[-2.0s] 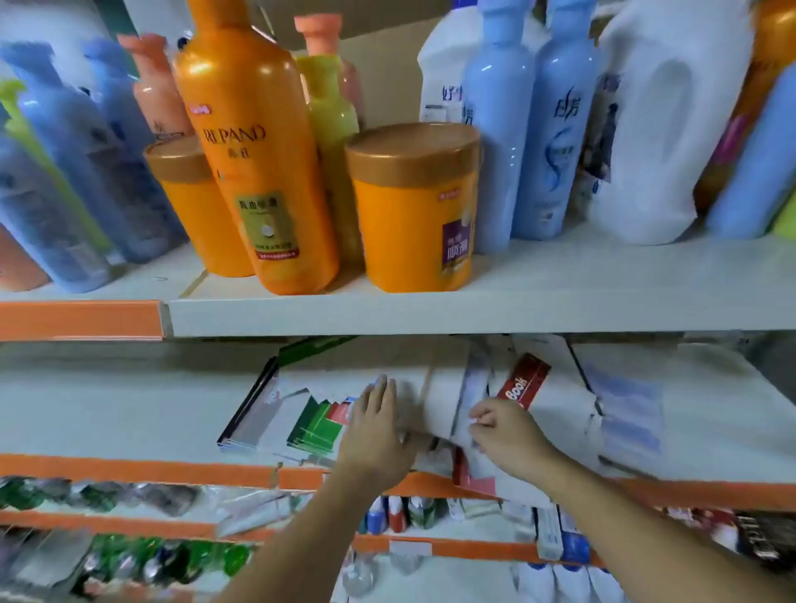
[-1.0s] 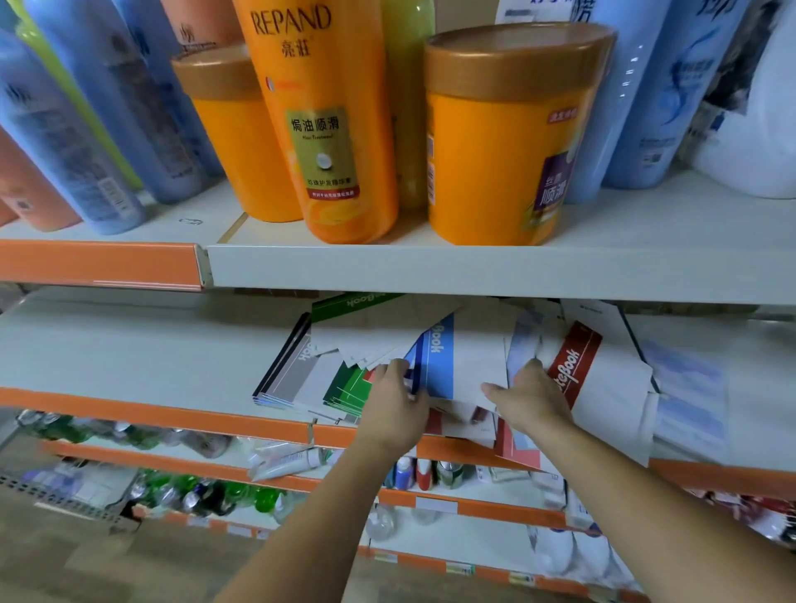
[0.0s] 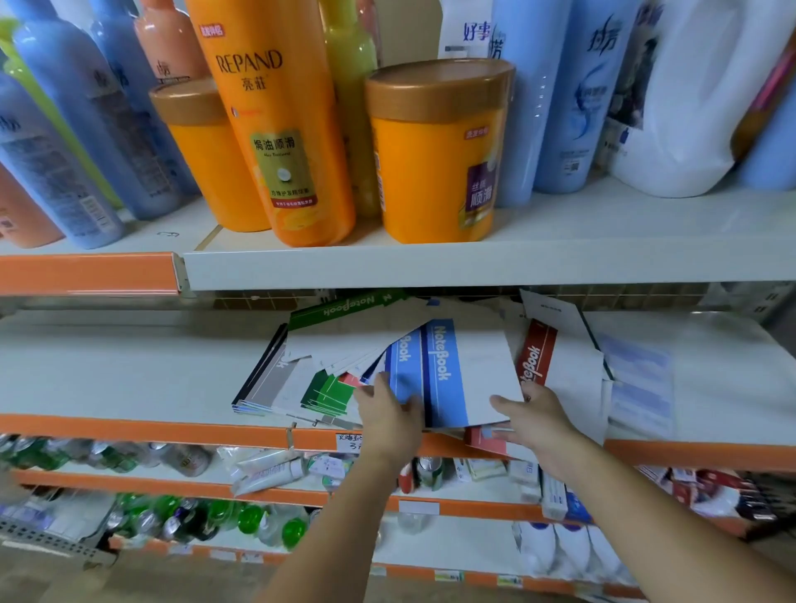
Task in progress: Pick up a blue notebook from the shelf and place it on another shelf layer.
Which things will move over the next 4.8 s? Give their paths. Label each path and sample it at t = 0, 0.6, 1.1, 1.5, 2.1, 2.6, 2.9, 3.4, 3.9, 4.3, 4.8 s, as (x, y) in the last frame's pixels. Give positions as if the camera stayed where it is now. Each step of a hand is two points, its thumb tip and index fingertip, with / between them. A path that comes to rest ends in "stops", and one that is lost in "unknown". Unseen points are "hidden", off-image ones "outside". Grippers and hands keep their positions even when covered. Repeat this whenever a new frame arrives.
blue and white notebook stack: (458, 372) (464, 401) (483, 413) (424, 467) outside outside outside outside outside outside outside
left hand: (414, 395)/(394, 375) (433, 443)/(429, 433) (419, 497)/(421, 415) (395, 595)/(351, 513) outside unknown
right hand: (492, 398)/(494, 388) (515, 435)/(515, 429) (544, 485)/(539, 447) (510, 565)/(507, 526) outside outside outside outside outside outside outside

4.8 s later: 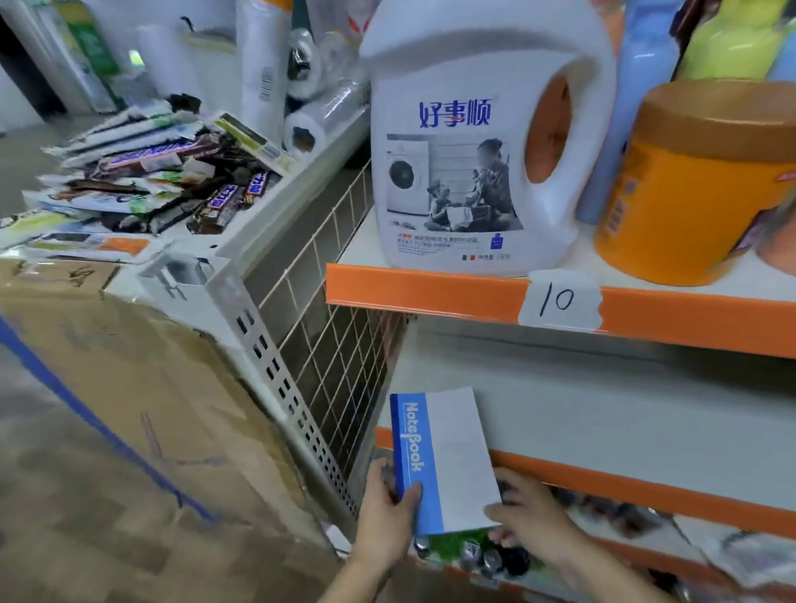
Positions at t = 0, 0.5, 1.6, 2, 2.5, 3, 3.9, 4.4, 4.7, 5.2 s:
blue and white notebook stack: (443, 460) (448, 389) (447, 394) (448, 395) (451, 381) stops
left hand: (419, 485)/(404, 464) (416, 404)/(413, 386) (419, 427)/(410, 398) (409, 437)/(407, 400) (410, 429)/(407, 393) (547, 428)/(547, 390) outside outside outside outside
right hand: (489, 517)/(479, 482) (477, 428)/(484, 410) (471, 450)/(483, 416) (472, 457)/(484, 417) (493, 452)/(492, 423) (614, 471)/(612, 441) outside outside outside outside

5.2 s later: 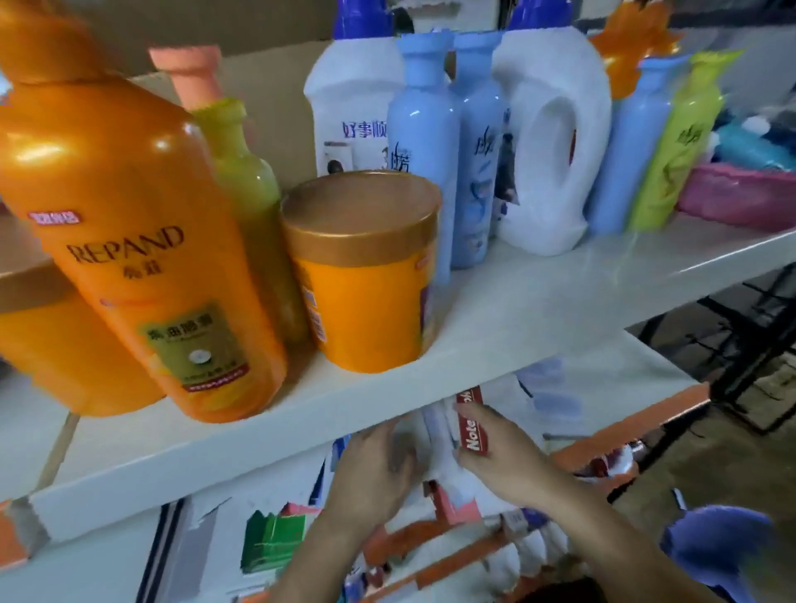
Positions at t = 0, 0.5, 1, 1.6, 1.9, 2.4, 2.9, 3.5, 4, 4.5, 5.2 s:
blue and white notebook: (379, 441) (379, 441) (379, 441) (403, 446) (426, 439) (453, 431) (497, 412) (464, 427) (322, 506) outside outside
left hand: (408, 455)/(408, 414) (405, 479)/(370, 449) (410, 474)/(384, 435) (423, 498)/(414, 464) (445, 510)/(446, 474) (487, 491)/(470, 457) (482, 491)/(463, 457) (447, 505)/(428, 469) outside outside outside
right hand: (457, 448)/(452, 403) (441, 467)/(424, 429) (450, 463)/(425, 416) (462, 478)/(444, 426) (468, 464)/(460, 420) (505, 453)/(497, 430) (541, 438)/(531, 417) (497, 439)/(491, 412) (373, 522)/(363, 484) outside outside

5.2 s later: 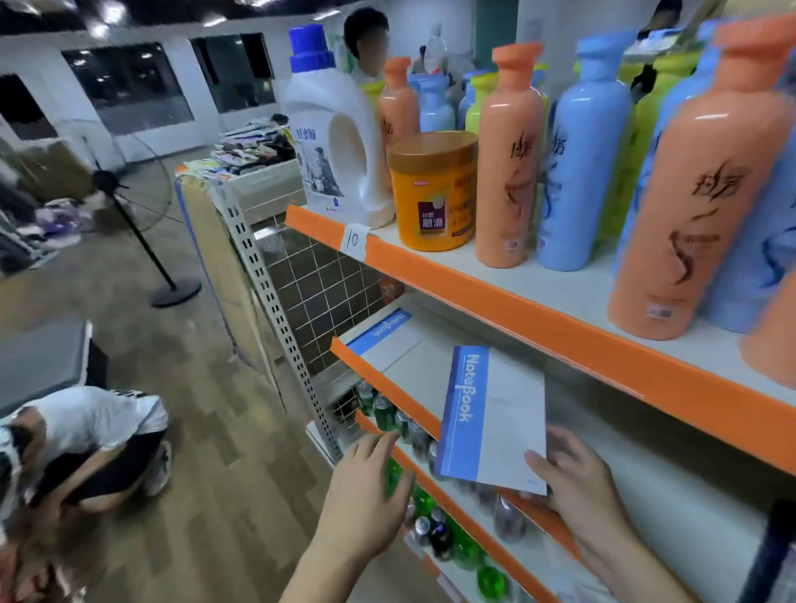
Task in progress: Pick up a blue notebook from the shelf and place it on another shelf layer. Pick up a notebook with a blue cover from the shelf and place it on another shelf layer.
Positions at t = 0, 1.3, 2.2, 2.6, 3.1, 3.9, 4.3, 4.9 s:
blue and white notebook: (494, 419) (403, 336) (386, 337) (385, 336) (382, 334) (383, 336) (383, 336) hidden
left hand: (410, 460)/(398, 419) (347, 349)/(350, 333) (341, 353)/(351, 337) (340, 354)/(350, 335) (339, 346)/(349, 336) (444, 406)/(472, 372) outside outside
right hand: (529, 456)/(532, 432) (401, 349)/(416, 348) (390, 362)/(402, 357) (386, 362)/(401, 357) (387, 352)/(403, 353) (473, 440)/(523, 411) outside outside

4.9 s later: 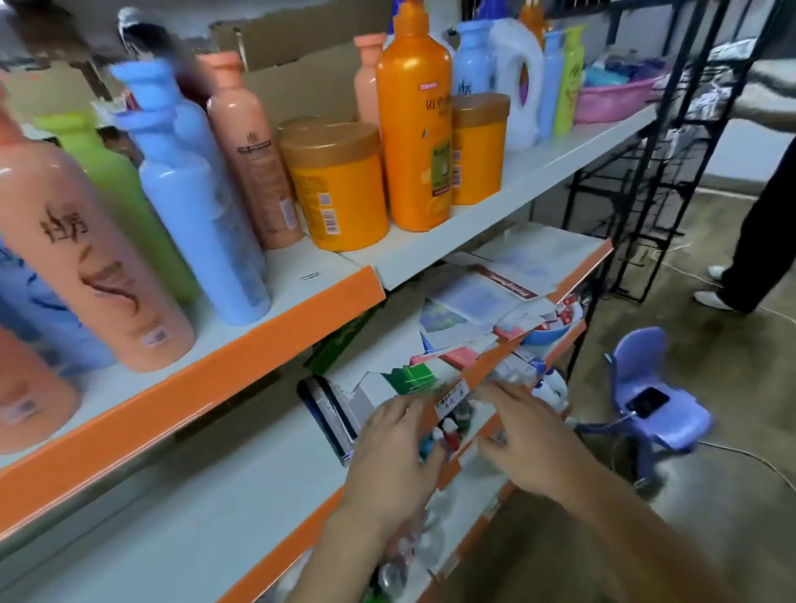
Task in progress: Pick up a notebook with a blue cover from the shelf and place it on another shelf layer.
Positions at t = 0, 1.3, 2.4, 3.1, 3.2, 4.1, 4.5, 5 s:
pale blue picture-cover notebooks: (475, 296) (466, 307) (472, 304) (484, 320) (483, 320) (493, 321) (466, 330) (369, 459)
left hand: (441, 436)/(436, 389) (491, 319)/(465, 311) (477, 312)/(466, 311) (497, 319)/(485, 332) (504, 308)/(488, 330) (514, 324)/(491, 326) (491, 339)/(466, 338) (405, 563)/(360, 571)
right hand: (476, 430)/(471, 385) (504, 305)/(483, 291) (501, 298)/(494, 284) (514, 311)/(499, 298) (517, 312)/(498, 298) (512, 288)/(495, 278) (487, 286)/(466, 274) (408, 428)/(385, 409)

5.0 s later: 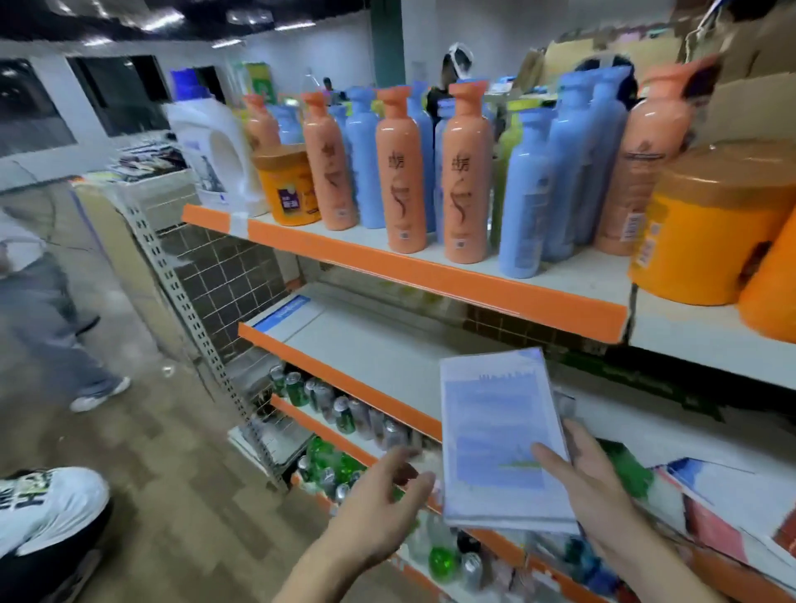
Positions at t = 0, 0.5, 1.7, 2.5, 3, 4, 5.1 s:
pale blue picture-cover notebooks: (504, 439) (350, 404) (292, 314) (291, 310) (321, 324) (343, 339) (335, 334)
left hand: (432, 470)/(422, 448) (231, 447)/(220, 416) (239, 332)/(239, 320) (253, 323)/(262, 317) (269, 319)/(281, 308) (290, 340)/(300, 325) (299, 344)/(315, 337)
right hand: (532, 444)/(538, 419) (372, 399)/(380, 385) (304, 307)/(308, 303) (299, 294)/(323, 299) (327, 314)/(344, 317) (350, 335)/(360, 337) (345, 348)/(356, 349)

